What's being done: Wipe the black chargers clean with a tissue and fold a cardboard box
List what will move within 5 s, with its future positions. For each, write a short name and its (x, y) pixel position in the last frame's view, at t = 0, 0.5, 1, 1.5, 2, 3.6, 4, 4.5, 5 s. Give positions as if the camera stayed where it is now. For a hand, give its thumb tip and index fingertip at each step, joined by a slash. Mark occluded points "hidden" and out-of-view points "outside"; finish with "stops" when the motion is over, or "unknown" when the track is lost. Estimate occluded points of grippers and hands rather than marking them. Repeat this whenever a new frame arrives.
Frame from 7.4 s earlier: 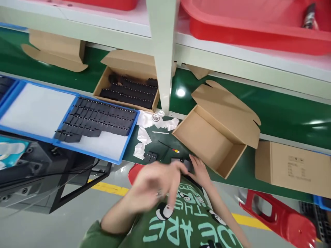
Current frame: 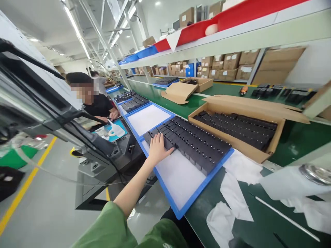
bunch of three black chargers: (167, 143) (166, 149) (161, 207) outside (228, 233) (219, 229) (223, 231) (225, 234) (227, 232)
left hand: (172, 148)/(163, 135) (175, 152)/(164, 139) (168, 210)/(164, 176) outside/(217, 222) (210, 238)/(240, 216) (210, 240)/(218, 211) (209, 230)/(220, 212) (212, 235)/(221, 213) (215, 242)/(226, 213)

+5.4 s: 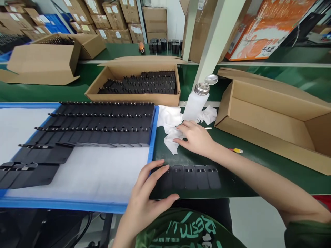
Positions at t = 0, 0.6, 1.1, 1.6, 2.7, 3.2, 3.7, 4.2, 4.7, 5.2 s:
white tissue: (173, 141) (190, 135) (221, 121) (211, 110) (224, 175) (208, 209) (205, 82) (203, 85) (204, 85) (204, 82)
white tissue: (173, 131) (177, 137) (211, 118) (211, 127) stops
left hand: (173, 190)/(169, 167) (173, 187)/(172, 167) (171, 185)/(173, 168) (171, 184)/(173, 167) (195, 163)/(202, 167) (212, 197)/(214, 176) (136, 196)/(142, 182) (147, 181)/(150, 176) (145, 180)/(148, 176) (144, 180)/(148, 177)
right hand: (175, 138)/(176, 133) (194, 136)/(195, 138) (216, 120)/(215, 121) (211, 100)/(216, 103) (231, 167)/(231, 175) (232, 243)/(220, 219) (212, 84)/(204, 89) (212, 90)/(200, 93) (214, 90)/(199, 93) (213, 87)/(201, 93)

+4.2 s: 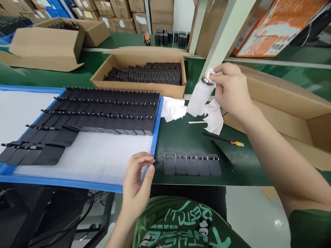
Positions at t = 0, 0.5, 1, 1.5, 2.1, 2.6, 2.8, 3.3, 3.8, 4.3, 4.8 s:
white tissue: (211, 74) (211, 74) (212, 71) (211, 73) (212, 72) (212, 73) (211, 73) (211, 74) (217, 70) (199, 169) (201, 167)
left hand: (151, 164)/(154, 159) (148, 163)/(152, 159) (148, 162)/(152, 160) (151, 163)/(153, 161) (151, 164)/(154, 160) (152, 164)/(154, 160) (152, 164)/(154, 159) (152, 164)/(154, 160) (168, 173)/(160, 148) (178, 171)/(177, 142) (176, 170)/(176, 142)
right hand: (219, 80)/(207, 84) (221, 80)/(206, 83) (221, 77)/(208, 83) (222, 79)/(207, 85) (223, 80)/(207, 84) (222, 81)/(209, 82) (222, 79)/(209, 81) (221, 76)/(207, 81) (232, 75)/(213, 78) (201, 178)/(194, 169) (203, 179)/(194, 168)

